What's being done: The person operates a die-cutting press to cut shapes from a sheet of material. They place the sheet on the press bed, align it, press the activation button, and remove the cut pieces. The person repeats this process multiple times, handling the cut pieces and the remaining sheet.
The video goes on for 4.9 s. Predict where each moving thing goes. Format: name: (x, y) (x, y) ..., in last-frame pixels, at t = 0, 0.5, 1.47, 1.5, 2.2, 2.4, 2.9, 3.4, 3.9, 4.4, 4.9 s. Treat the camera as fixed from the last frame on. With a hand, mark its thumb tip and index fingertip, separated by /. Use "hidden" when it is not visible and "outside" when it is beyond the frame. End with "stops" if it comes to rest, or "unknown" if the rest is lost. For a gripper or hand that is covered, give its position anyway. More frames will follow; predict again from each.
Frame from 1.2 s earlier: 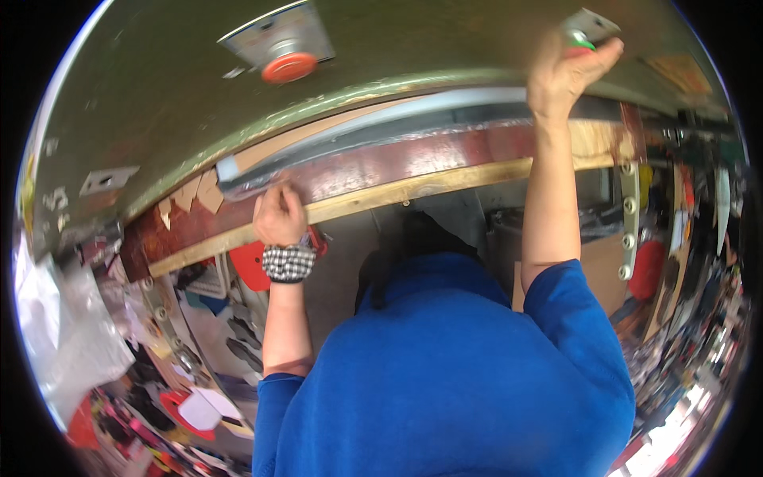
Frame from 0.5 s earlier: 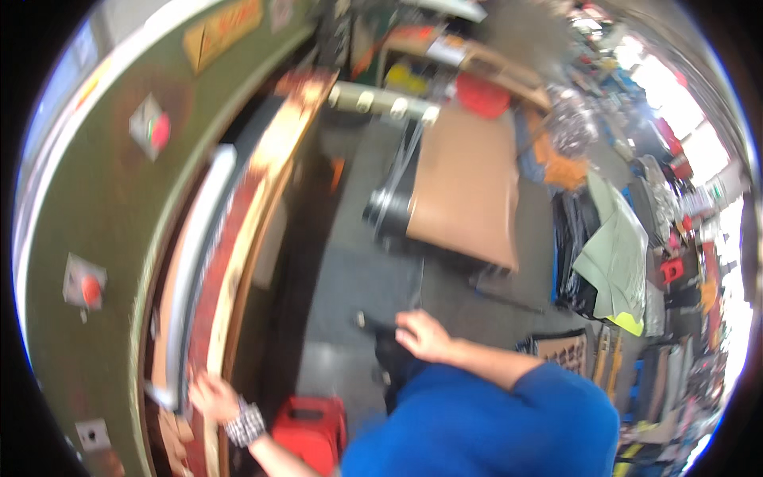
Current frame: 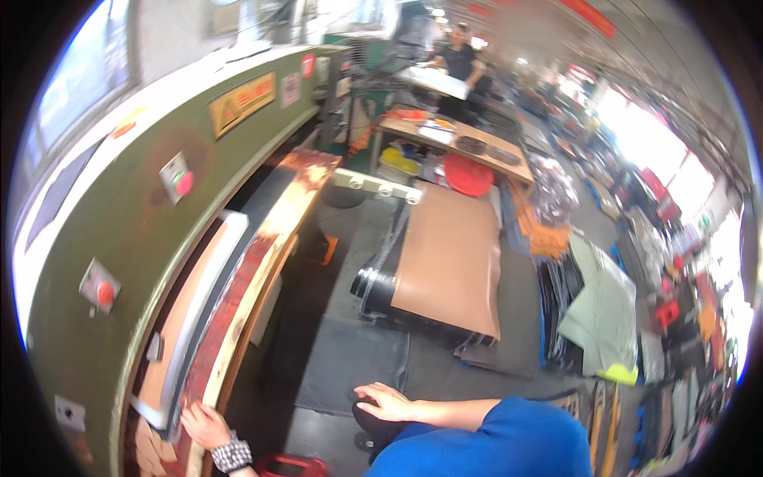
grey metal cutting die: (155, 347) (155, 347) (155, 347) (155, 347) (155, 347) (155, 347) (155, 347) (155, 347) (155, 347) (169, 368) (171, 341)
red sliding press table with wooden edge: (229, 298) (229, 298) (229, 298) (229, 298) (229, 298) (229, 298) (229, 298) (210, 363) (222, 350) (275, 320) (270, 392)
left hand: (199, 405)/(196, 404) (201, 416)/(199, 414) (195, 393)/(194, 394) (195, 392)/(194, 394) (199, 396)/(198, 397) (200, 397)/(198, 398) (200, 394)/(199, 394) (207, 398)/(202, 394) (222, 418)/(214, 413) (174, 434)/(175, 439) (197, 432)/(188, 423)
right hand: (360, 406)/(356, 391) (343, 383)/(340, 372) (409, 459)/(403, 445) (410, 458)/(404, 445) (363, 421)/(352, 409) (358, 417)/(350, 405) (404, 453)/(398, 441) (404, 450)/(397, 437) (259, 361)/(255, 358) (203, 404)/(174, 361) (193, 357)/(191, 324)

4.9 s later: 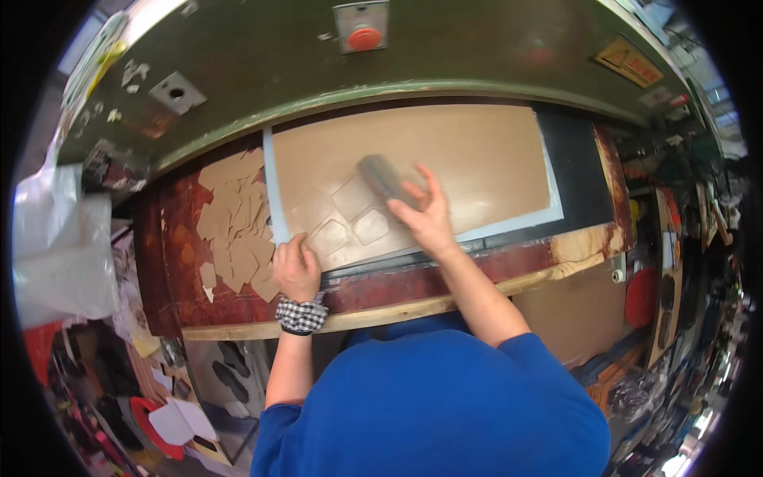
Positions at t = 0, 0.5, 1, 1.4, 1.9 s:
grey metal cutting die: (383, 180) (403, 174) (397, 93) stops
red sliding press table with wooden edge: (399, 286) (399, 286) (416, 163) (428, 106) (428, 106)
left hand: (303, 249)/(303, 236) (305, 231)/(308, 220) (306, 179)/(306, 167) (295, 150)/(294, 146) (305, 162)/(299, 159)
right hand: (386, 211)/(410, 170) (404, 203)/(428, 159) (502, 30)/(560, 37) (477, 54)/(535, 50) (429, 162)/(435, 160)

